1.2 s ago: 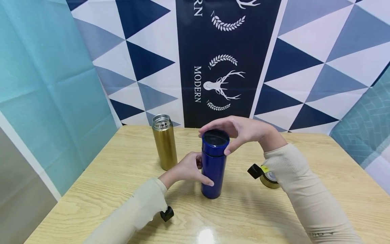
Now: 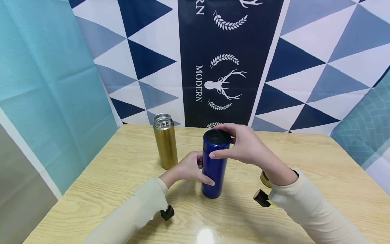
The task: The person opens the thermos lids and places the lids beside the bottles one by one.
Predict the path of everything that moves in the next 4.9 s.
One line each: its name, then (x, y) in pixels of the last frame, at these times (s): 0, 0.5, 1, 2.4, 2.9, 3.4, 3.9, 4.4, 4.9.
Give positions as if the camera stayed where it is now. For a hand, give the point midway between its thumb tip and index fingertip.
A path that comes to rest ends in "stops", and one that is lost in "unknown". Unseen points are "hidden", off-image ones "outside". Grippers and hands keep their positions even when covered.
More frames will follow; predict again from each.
blue thermos lid: (217, 142) (217, 141) (216, 141) (217, 141) (217, 142) (217, 142) (217, 142) (220, 135) (238, 131)
right hand: (219, 141) (218, 141) (219, 143) (221, 140) (223, 140) (224, 141) (224, 140) (227, 133) (246, 129)

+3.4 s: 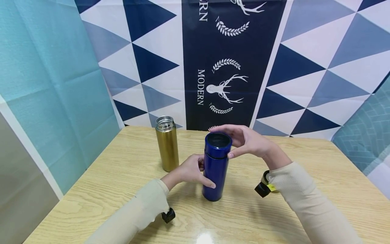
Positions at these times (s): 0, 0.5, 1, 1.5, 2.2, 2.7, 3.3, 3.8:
blue thermos bottle: (215, 176) (214, 176) (214, 175) (215, 173) (217, 172) (210, 157) (208, 148) (206, 141)
blue thermos lid: (218, 144) (218, 144) (221, 137) (239, 133) (244, 150) (247, 161) (250, 165) (250, 169)
left hand: (222, 175) (222, 175) (222, 175) (222, 174) (224, 172) (218, 158) (216, 147) (215, 141)
right hand: (226, 143) (225, 143) (229, 136) (247, 132) (251, 150) (250, 161) (252, 166) (252, 168)

